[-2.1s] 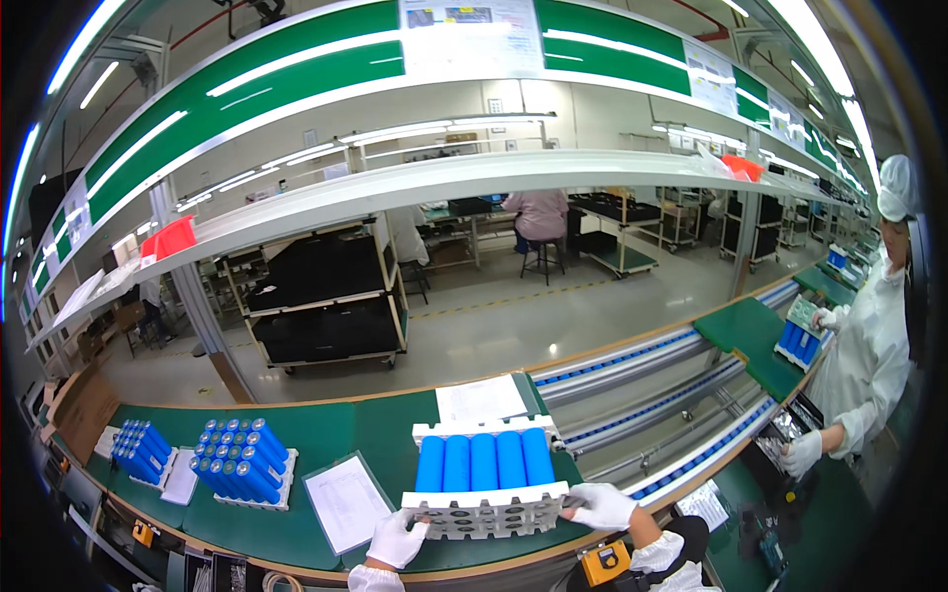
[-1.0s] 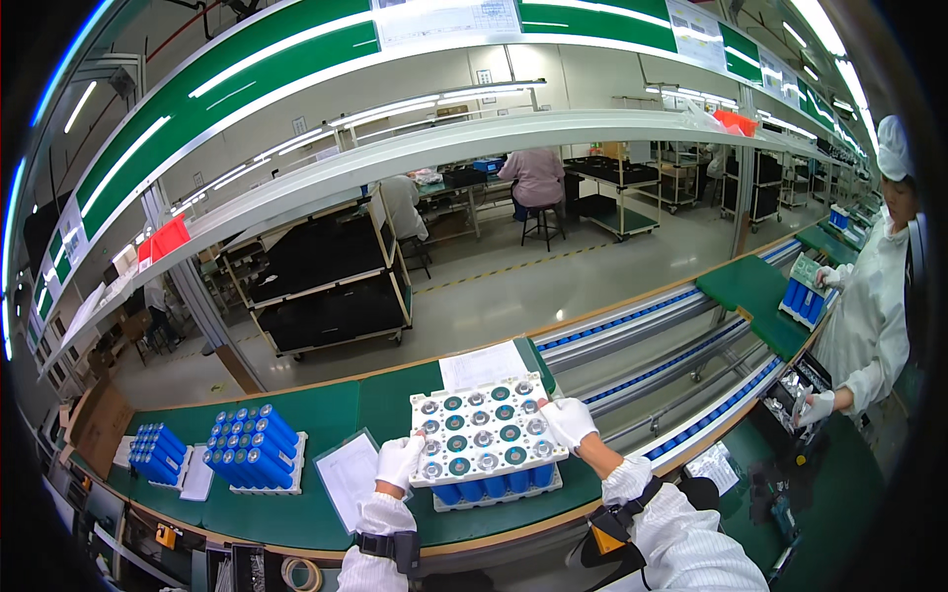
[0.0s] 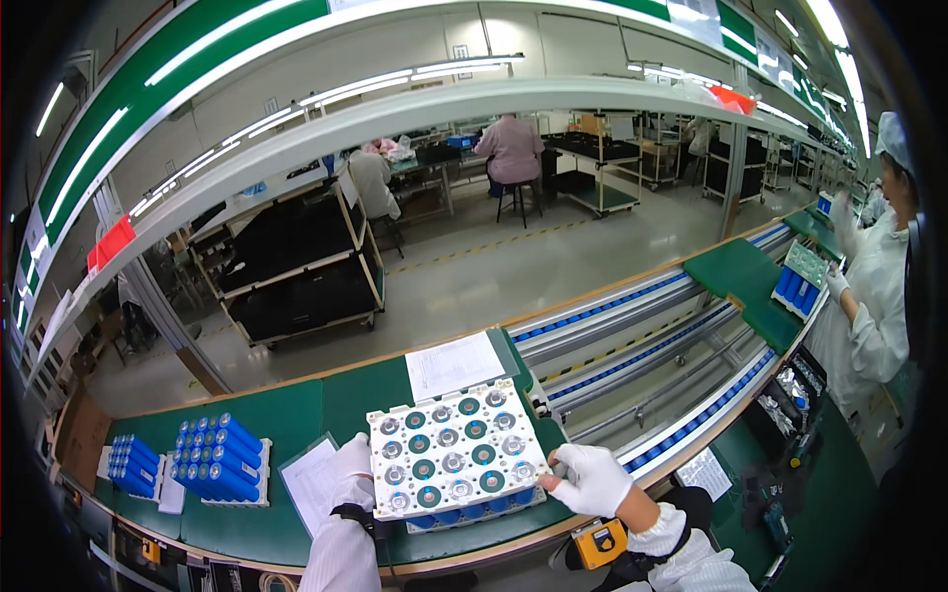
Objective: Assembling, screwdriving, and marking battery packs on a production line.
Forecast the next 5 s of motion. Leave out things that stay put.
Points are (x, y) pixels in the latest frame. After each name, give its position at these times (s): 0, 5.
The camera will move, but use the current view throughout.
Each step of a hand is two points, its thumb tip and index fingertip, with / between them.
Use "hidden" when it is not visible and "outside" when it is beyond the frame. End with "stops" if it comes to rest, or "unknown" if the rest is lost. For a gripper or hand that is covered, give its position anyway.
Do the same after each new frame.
blue-cell battery pack with white top and bottom holders: (455, 456) (485, 396)

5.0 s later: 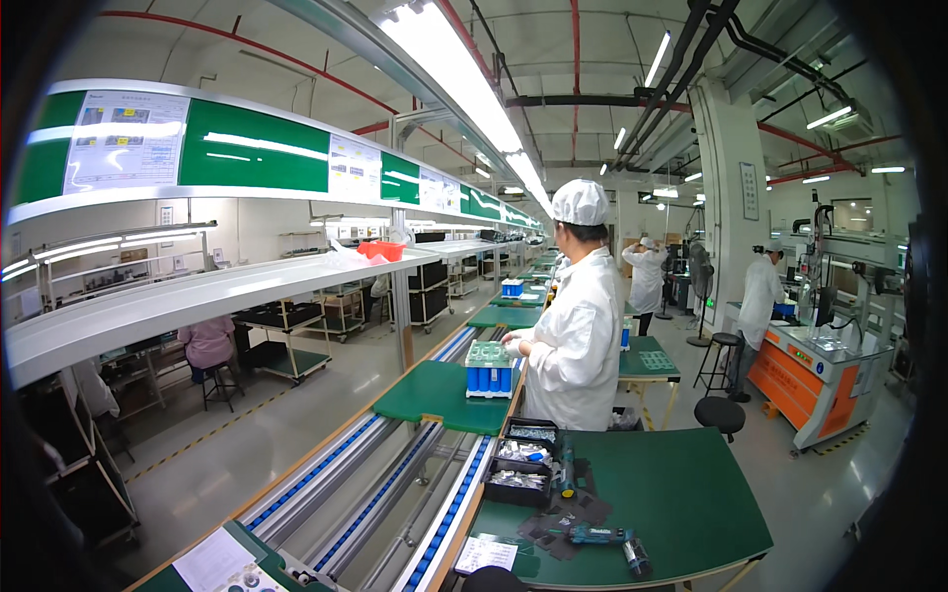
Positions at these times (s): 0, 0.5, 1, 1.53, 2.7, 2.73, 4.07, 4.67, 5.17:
blue-cell battery pack with white top and bottom holders: (252, 583) (252, 583) (252, 583) outside outside stops
right hand: outside outside outside outside outside outside outside outside (459, 590)/(450, 579)

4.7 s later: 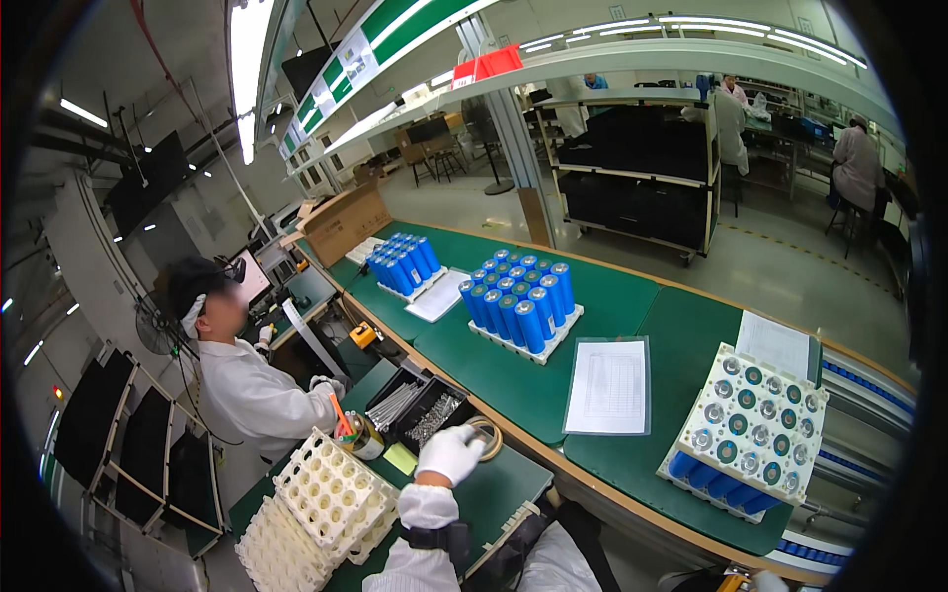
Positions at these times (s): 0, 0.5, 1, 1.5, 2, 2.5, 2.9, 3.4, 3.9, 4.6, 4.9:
left hand: (485, 439)/(478, 432) (425, 376)/(419, 377) (426, 364)/(422, 363) (675, 429)/(665, 456) (649, 439)/(635, 441) (515, 518)/(520, 502) (523, 505)/(523, 494) (550, 484)/(555, 478) (731, 518)/(746, 512) (692, 492)/(706, 455) (724, 484)/(745, 432)
right hand: (749, 591)/(757, 579) outside/(791, 587) outside (790, 501)/(775, 516) (810, 493)/(793, 515) (720, 567)/(724, 575) (694, 570)/(697, 569) (703, 557)/(709, 554) (734, 530)/(746, 517) (738, 504)/(744, 503) (743, 496)/(751, 497)

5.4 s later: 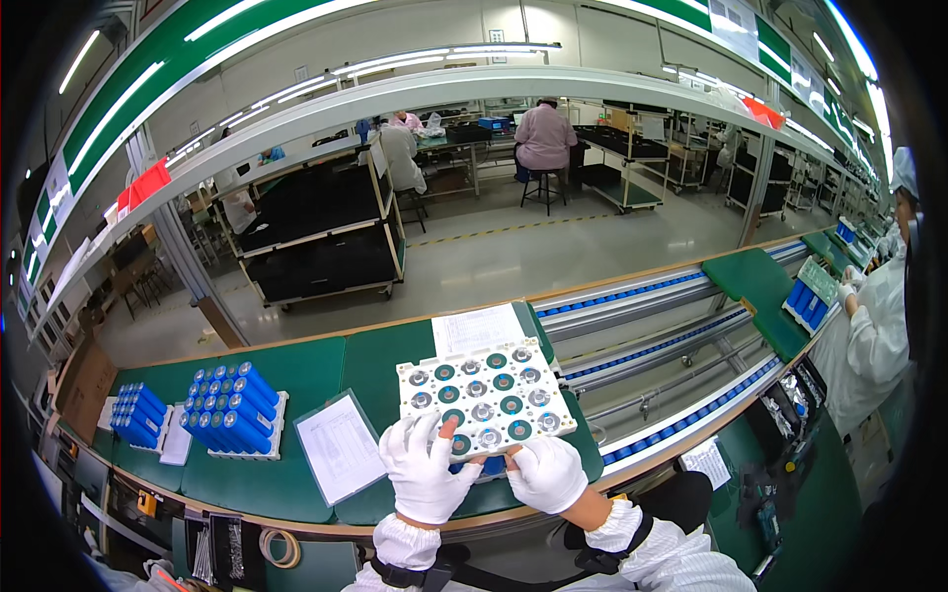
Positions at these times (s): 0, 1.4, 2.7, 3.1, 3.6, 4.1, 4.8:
black pen: outside outside outside outside outside (284, 591) (568, 487)
left hand: (477, 459)/(454, 424) outside outside outside outside outside (439, 508)/(435, 502)
right hand: (511, 461)/(517, 457) (532, 440)/(532, 430) (586, 422)/(588, 416) (592, 429)/(595, 429) (596, 434)/(599, 432) (591, 448)/(597, 446) (521, 480)/(528, 476)

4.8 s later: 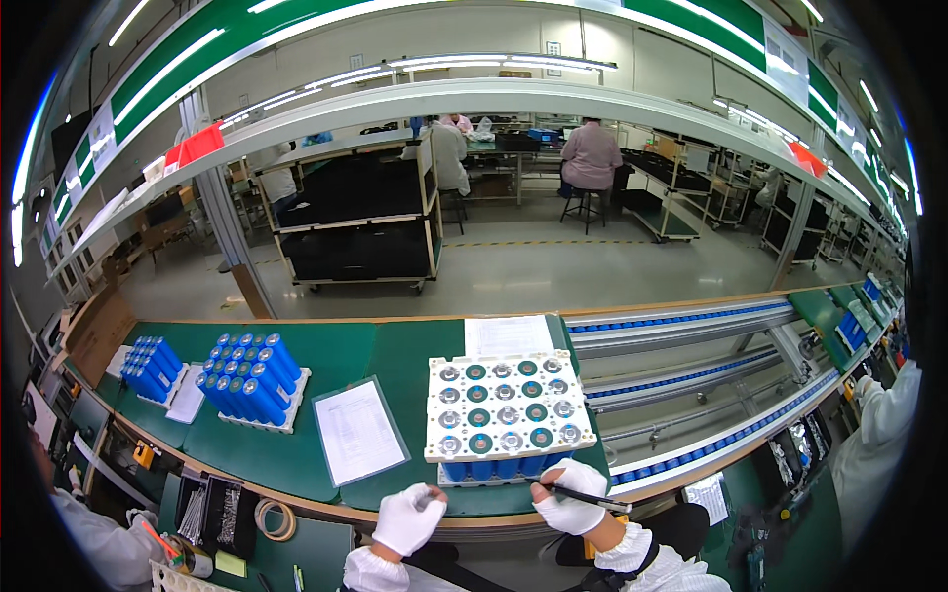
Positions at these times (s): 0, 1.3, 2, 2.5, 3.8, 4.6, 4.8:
black pen: (582, 496) (559, 507) (519, 542) hidden hidden hidden hidden
left hand: (444, 505)/(441, 499) (435, 492)/(429, 495) (454, 529)/(455, 536) (405, 570)/(403, 570) (397, 553)/(396, 552) (324, 554)/(325, 549) (269, 577)/(265, 572)
right hand: (531, 487)/(539, 484) (522, 474)/(530, 476) (491, 511)/(501, 506) (392, 557)/(385, 551) outside outside outside

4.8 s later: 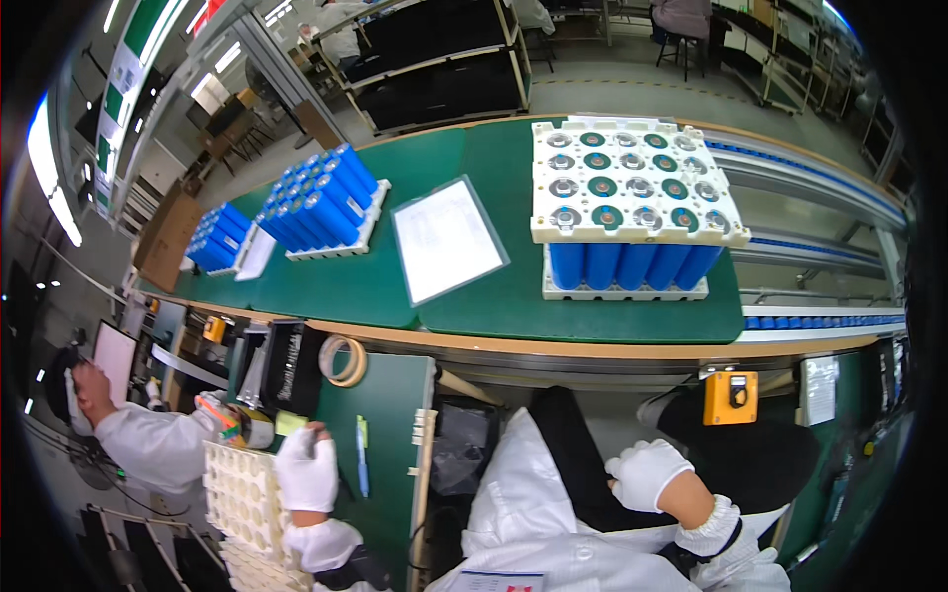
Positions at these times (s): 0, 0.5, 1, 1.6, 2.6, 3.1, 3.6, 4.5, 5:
black marker: (327, 459) (327, 459) (327, 459) (327, 459) (405, 442) (552, 454) (655, 394) (630, 105) (668, 127)
left hand: (324, 434)/(321, 428) (351, 434)/(344, 422) (333, 462)/(332, 461) (326, 470)/(319, 465) (414, 470)/(396, 465) (548, 477)/(531, 469) (596, 429)/(599, 416) (532, 294)/(525, 285) (512, 296)/(505, 294)
right hand: (614, 481)/(621, 475) (640, 491)/(645, 487) (631, 479)/(635, 472) (606, 481)/(604, 478) (603, 478)/(605, 472) (566, 442)/(566, 432) (601, 411)/(602, 413) (603, 141)/(598, 145) (645, 157)/(640, 155)

